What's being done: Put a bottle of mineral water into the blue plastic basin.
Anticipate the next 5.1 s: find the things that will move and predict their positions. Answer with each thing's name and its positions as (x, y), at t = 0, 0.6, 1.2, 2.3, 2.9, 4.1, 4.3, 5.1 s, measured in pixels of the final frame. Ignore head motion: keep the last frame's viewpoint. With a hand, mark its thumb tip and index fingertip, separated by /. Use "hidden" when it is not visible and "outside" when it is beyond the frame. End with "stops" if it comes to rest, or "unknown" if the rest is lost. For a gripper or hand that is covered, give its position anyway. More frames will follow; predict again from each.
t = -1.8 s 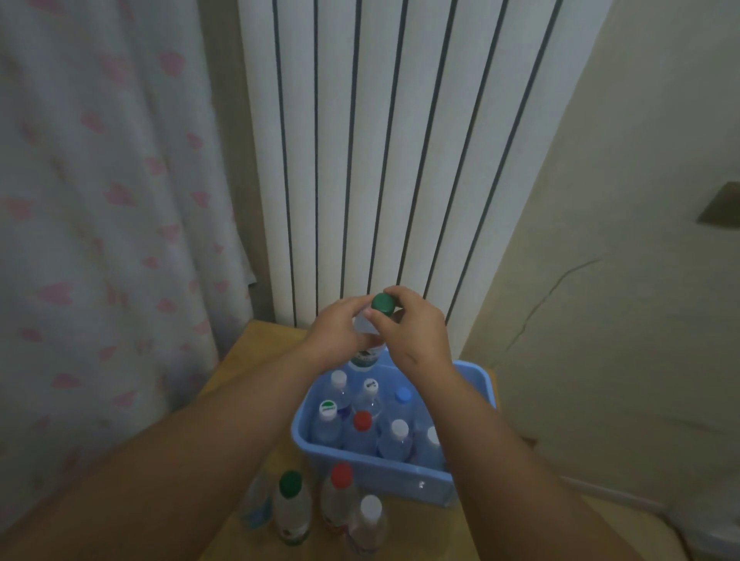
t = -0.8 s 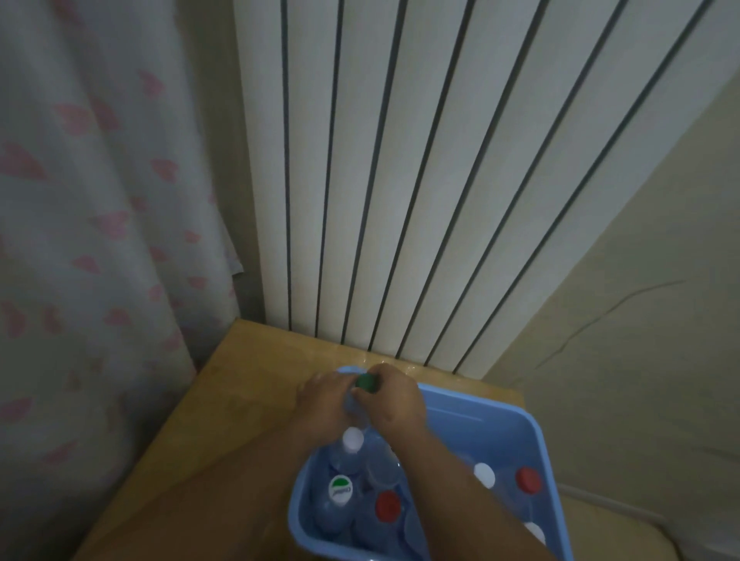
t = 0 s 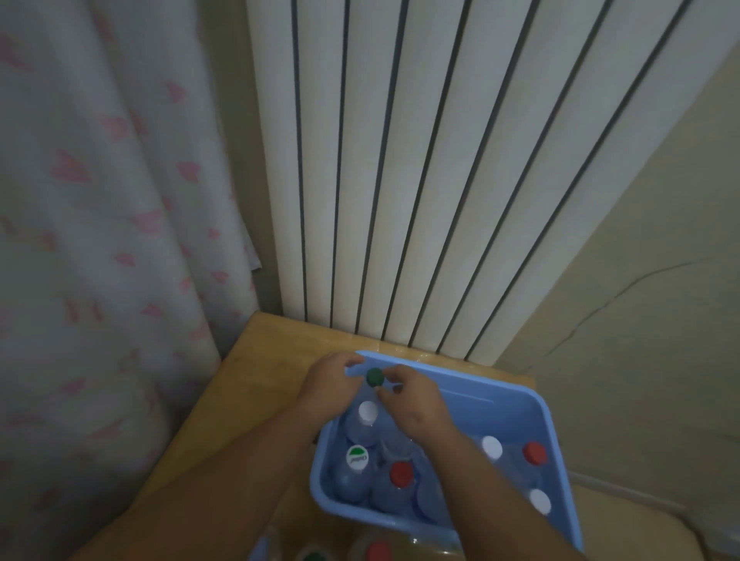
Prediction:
white-capped water bottle with purple label: outside outside outside outside outside (441, 437) (457, 390) (423, 374)
left hand: (356, 377)/(360, 356) (358, 449)/(363, 422) (360, 544)/(364, 502) outside outside (486, 475)/(477, 388) (493, 408)/(487, 347) (436, 384)/(425, 361)
right hand: (378, 387)/(384, 370) (404, 464)/(402, 441) outside/(402, 526) outside outside (472, 430)/(470, 369) (484, 376)/(479, 330) (431, 359)/(428, 339)

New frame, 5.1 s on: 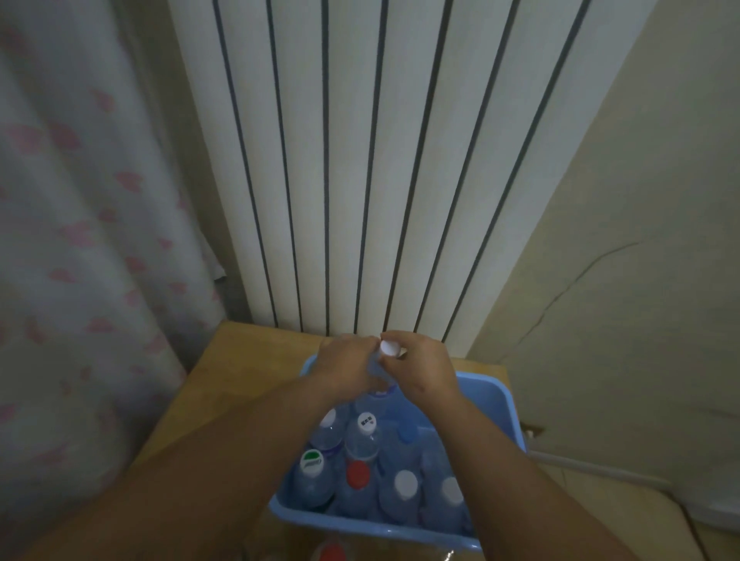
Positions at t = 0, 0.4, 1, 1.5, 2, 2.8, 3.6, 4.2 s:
white-capped water bottle with purple label: (383, 370) (371, 387) (366, 397) stops
red-capped water bottle with red label: (332, 553) (332, 553) (332, 553) (332, 553) (332, 553) outside outside outside
left hand: (391, 380)/(381, 358) (368, 392)/(357, 380) (354, 393)/(353, 381) (352, 388)/(360, 356) (330, 465)/(335, 422) outside/(304, 516) outside/(358, 517) outside/(355, 508)
right hand: (383, 355)/(381, 335) (370, 376)/(362, 367) (372, 383)/(374, 365) (382, 393)/(377, 376) (358, 465)/(357, 443) outside/(329, 538) outside/(358, 560) (319, 534)/(339, 463)

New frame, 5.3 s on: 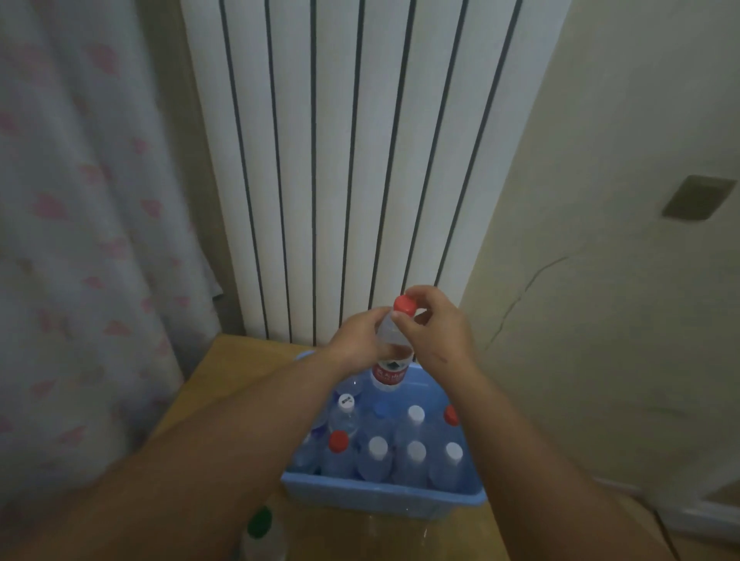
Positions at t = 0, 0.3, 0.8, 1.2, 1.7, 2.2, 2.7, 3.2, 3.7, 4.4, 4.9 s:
red-capped water bottle with red label: (394, 346) (390, 357) (384, 376) (381, 386) stops
green-capped water bottle with green label: (264, 537) (264, 537) (264, 537) (264, 537) (264, 537) (264, 537) (264, 537) (264, 537) (264, 546) (276, 490) (286, 478)
left hand: (411, 351)/(405, 318) (405, 363)/(398, 345) (389, 380)/(375, 370) (370, 384)/(364, 375) (363, 379)/(368, 373) (348, 385)/(354, 370) (306, 416)/(314, 389) (253, 472)/(281, 439) (227, 522)/(267, 492) (283, 486)/(283, 439) (296, 458)/(297, 419)
right hand: (395, 310)/(404, 292) (393, 330)/(400, 311) (387, 353)/(389, 344) (378, 374)/(383, 374) (383, 375)/(383, 365) (375, 378)/(373, 363) (332, 410)/(328, 399) (283, 476)/(285, 462) (251, 540)/(256, 503) (261, 430)/(281, 395) (274, 405)/(296, 371)

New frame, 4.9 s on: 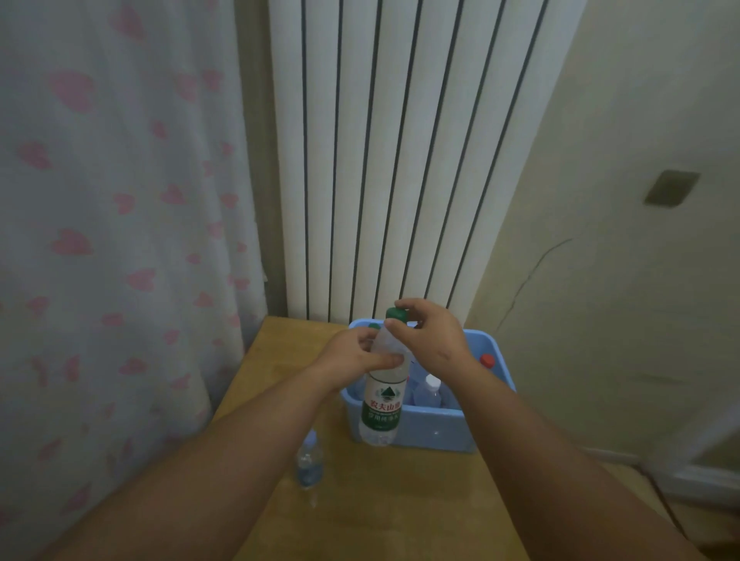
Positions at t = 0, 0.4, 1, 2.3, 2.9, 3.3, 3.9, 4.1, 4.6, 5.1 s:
green-capped water bottle with green label: (386, 379) (404, 368) (466, 305) (447, 352) (452, 348) stops
left hand: (400, 357)/(391, 339) (421, 353)/(411, 327) (483, 297)/(472, 276) (432, 345)/(429, 341) (438, 346)/(438, 333) (442, 332)/(432, 324) (348, 369)/(350, 348) (323, 387)/(326, 364) (301, 431)/(305, 405) (307, 460)/(306, 433)
right hand: (388, 317)/(395, 299) (409, 316)/(418, 295) (475, 271)/(482, 254) (448, 342)/(448, 332) (462, 340)/(459, 326) (443, 336)/(438, 320) (370, 365)/(365, 349) (345, 383)/(342, 365) (318, 429)/(318, 408) (307, 441)/(298, 426)

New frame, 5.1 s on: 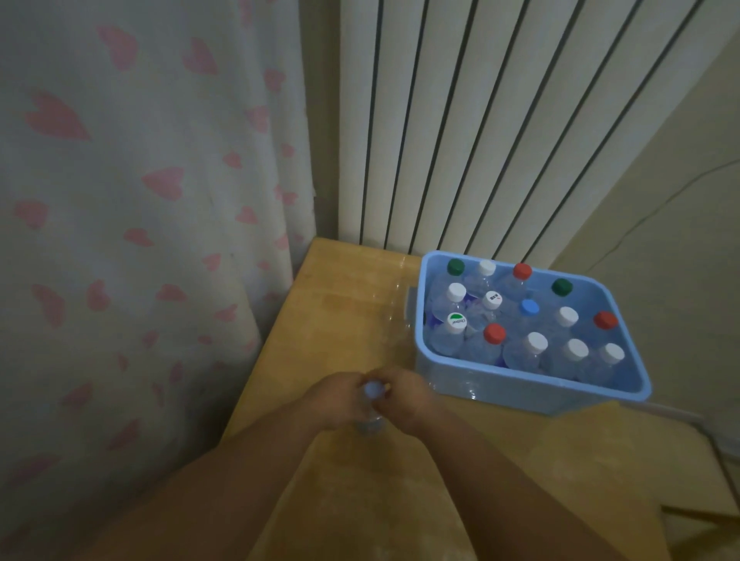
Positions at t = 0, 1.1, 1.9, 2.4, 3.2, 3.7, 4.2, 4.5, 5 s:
small water bottle with blue label: (371, 407) (447, 341) (541, 293) (629, 262) (616, 278) (594, 297) (582, 304) (579, 310) (583, 299)
left hand: (374, 417)/(371, 383) (448, 310)/(457, 298) (573, 290)/(552, 252) (639, 278)/(616, 232) (627, 291)/(612, 265) (589, 313)/(579, 293) (564, 295)/(554, 293) (561, 295)/(553, 295) (587, 297)/(588, 288)
right hand: (376, 398)/(365, 377) (454, 252)/(459, 237) (571, 242)/(572, 214) (661, 231)/(660, 208) (634, 260)/(632, 246) (605, 286)/(604, 265) (589, 299)/(581, 295) (584, 302)/(581, 307) (596, 298)/(581, 296)

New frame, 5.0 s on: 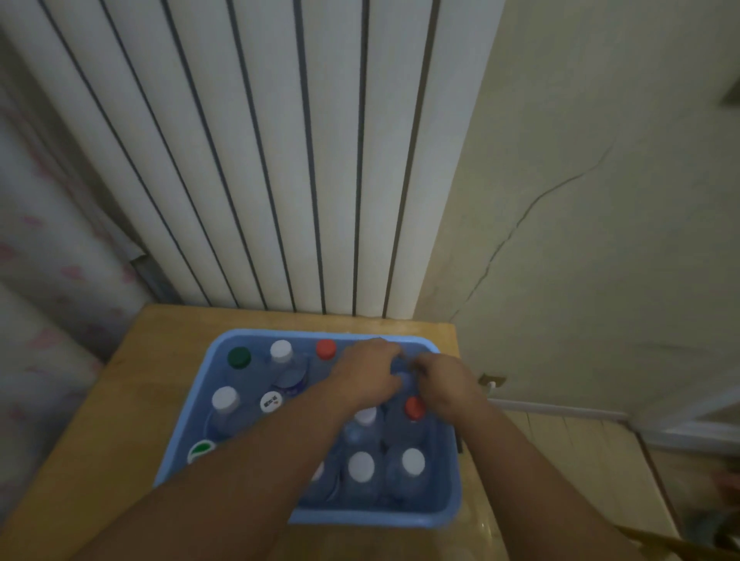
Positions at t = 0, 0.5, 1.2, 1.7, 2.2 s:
small water bottle with blue label: (404, 372) hidden hidden hidden (383, 417)
left hand: (399, 376)/(408, 359) (320, 392)/(338, 366) (275, 408)/(282, 396) (285, 412)/(287, 389) (257, 472)/(250, 472)
right hand: (416, 371)/(406, 366) (374, 405)/(372, 380) (364, 426)/(353, 401) (354, 418)/(358, 417) (351, 482)/(353, 459)

